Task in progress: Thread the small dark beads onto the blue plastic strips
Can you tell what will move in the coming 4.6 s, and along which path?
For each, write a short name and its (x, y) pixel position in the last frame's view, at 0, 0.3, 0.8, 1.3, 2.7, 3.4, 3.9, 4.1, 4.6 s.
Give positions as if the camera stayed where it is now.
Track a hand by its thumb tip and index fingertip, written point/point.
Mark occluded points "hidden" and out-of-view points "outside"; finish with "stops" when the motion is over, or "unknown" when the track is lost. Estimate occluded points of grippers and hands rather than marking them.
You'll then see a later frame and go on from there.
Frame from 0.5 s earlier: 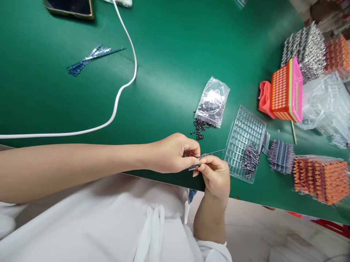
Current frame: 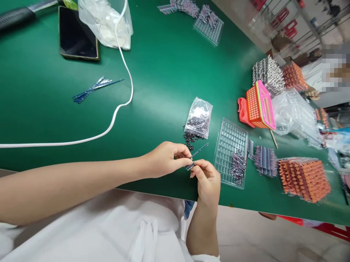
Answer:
blue plastic strip with small tabs: (193, 157) (195, 158) (194, 169) (192, 152) (189, 142) stops
small beaded blue piece: hidden hidden (194, 173) (246, 163) hidden hidden hidden hidden hidden
left hand: (192, 162)/(189, 165) (193, 163)/(192, 163) (192, 170)/(184, 176) (194, 156)/(187, 158) (189, 143)/(185, 146) stops
right hand: (194, 166)/(193, 164) (198, 165)/(196, 165) (194, 174)/(192, 174) (249, 166)/(246, 165) (199, 163)/(190, 155) (203, 163)/(194, 158) (201, 163)/(192, 158) stops

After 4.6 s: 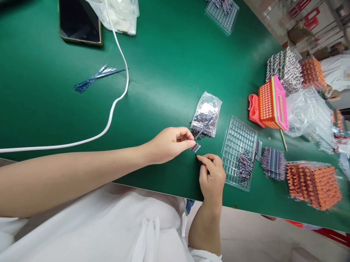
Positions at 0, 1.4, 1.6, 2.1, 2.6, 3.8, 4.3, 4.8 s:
blue plastic strip with small tabs: (197, 141) (196, 143) (198, 146) (206, 157) (206, 160) (205, 155) (206, 158) (205, 159)
small dark bead: (196, 156) hidden hidden hidden hidden (206, 167) (207, 166) hidden
left hand: (197, 143)/(192, 145) (198, 145)/(193, 148) (200, 149)/(194, 152) (203, 164)/(200, 166) (203, 167)/(200, 169) (203, 161)/(198, 163) (203, 162)/(199, 165) (202, 161)/(200, 165)
right hand: (207, 163)/(196, 157) (198, 156)/(194, 154) (201, 159)/(197, 159) (206, 166)/(205, 163) (207, 168)/(207, 163) (207, 169)/(206, 168) stops

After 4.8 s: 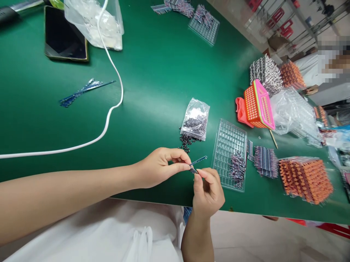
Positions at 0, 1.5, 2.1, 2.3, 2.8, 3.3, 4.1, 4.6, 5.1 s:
blue plastic strip with small tabs: (195, 163) (194, 162) (193, 163) (193, 163) (193, 164) (193, 163) (191, 169) stops
left hand: (190, 165)/(190, 170) (189, 167)/(187, 171) (188, 170)/(186, 172) (188, 169)/(186, 172) (190, 171)/(187, 172) (191, 171)/(188, 171) (187, 175)/(182, 178) stops
right hand: (197, 174)/(197, 173) (196, 173)/(194, 173) (195, 174)/(194, 173) (194, 174)/(193, 174) (193, 176)/(193, 175) (194, 175)/(193, 175) (190, 180)/(189, 180) (188, 181)/(187, 179) (187, 181)/(187, 178)

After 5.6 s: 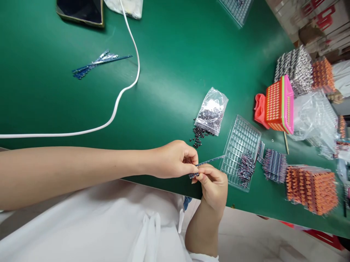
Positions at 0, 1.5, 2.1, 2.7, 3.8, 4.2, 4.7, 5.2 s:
blue plastic strip with small tabs: (201, 164) (203, 162) (203, 147) (201, 137) (202, 137) (207, 149) (210, 157) (210, 158)
small beaded blue piece: hidden (199, 167) (258, 168) hidden hidden hidden hidden hidden
left hand: (198, 170)/(191, 173) (200, 164)/(193, 168) (206, 152)/(196, 152) (204, 142)/(196, 143) (202, 144)/(196, 144) (206, 158)/(200, 157) (207, 167)/(202, 166) (206, 167)/(202, 167)
right hand: (197, 174)/(198, 171) (203, 170)/(199, 168) (260, 174)/(257, 170) (202, 159)/(196, 150) (198, 155)/(194, 155) (207, 163)/(205, 167) (209, 166)/(211, 164) (209, 166)/(211, 164)

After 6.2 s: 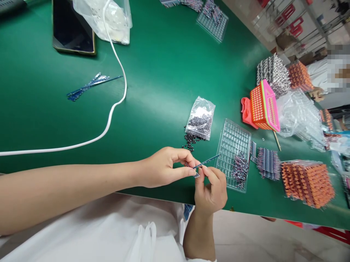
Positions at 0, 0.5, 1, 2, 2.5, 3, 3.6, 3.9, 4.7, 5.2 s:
blue plastic strip with small tabs: (202, 164) (204, 172) (205, 192) (203, 172) (202, 169) (201, 164) (200, 156) (200, 157) (201, 160) (199, 160)
left hand: (196, 173)/(192, 173) (195, 175)/(194, 178) (191, 177)/(197, 182) (193, 175)/(193, 176) (195, 174)/(194, 176) (194, 171)/(192, 173) (197, 167)/(192, 166) (198, 168)/(193, 167) (197, 168)/(193, 170) (197, 170)/(191, 171)
right hand: (200, 171)/(203, 168) (202, 171)/(202, 172) (204, 172)/(203, 173) (203, 169)/(204, 168) (202, 169)/(202, 166) (200, 168)/(200, 166) (202, 172)/(200, 173) stops

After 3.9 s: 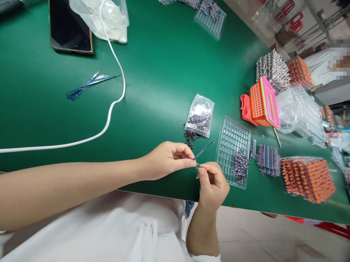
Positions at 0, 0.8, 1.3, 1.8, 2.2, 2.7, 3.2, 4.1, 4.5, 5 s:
blue plastic strip with small tabs: (200, 154) (200, 156) (199, 156) (198, 157) (198, 156) (197, 155) (197, 162) (194, 164) (194, 165) (199, 158)
left hand: (198, 165)/(193, 164) (197, 165)/(193, 166) (197, 166)/(191, 168) (195, 167)/(191, 167) (195, 168)/(190, 168) (195, 167)/(191, 168) (193, 170)/(187, 173) (189, 171)/(185, 176) (190, 172)/(185, 176) (193, 167)/(194, 162)
right hand: (201, 168)/(200, 169) (200, 169)/(200, 169) (198, 170)/(198, 170) (198, 170)/(198, 170) (198, 170)/(197, 171) (198, 170)/(197, 170) (194, 174)/(194, 172) (191, 173)/(191, 173) (191, 173)/(190, 174) (199, 168)/(198, 168)

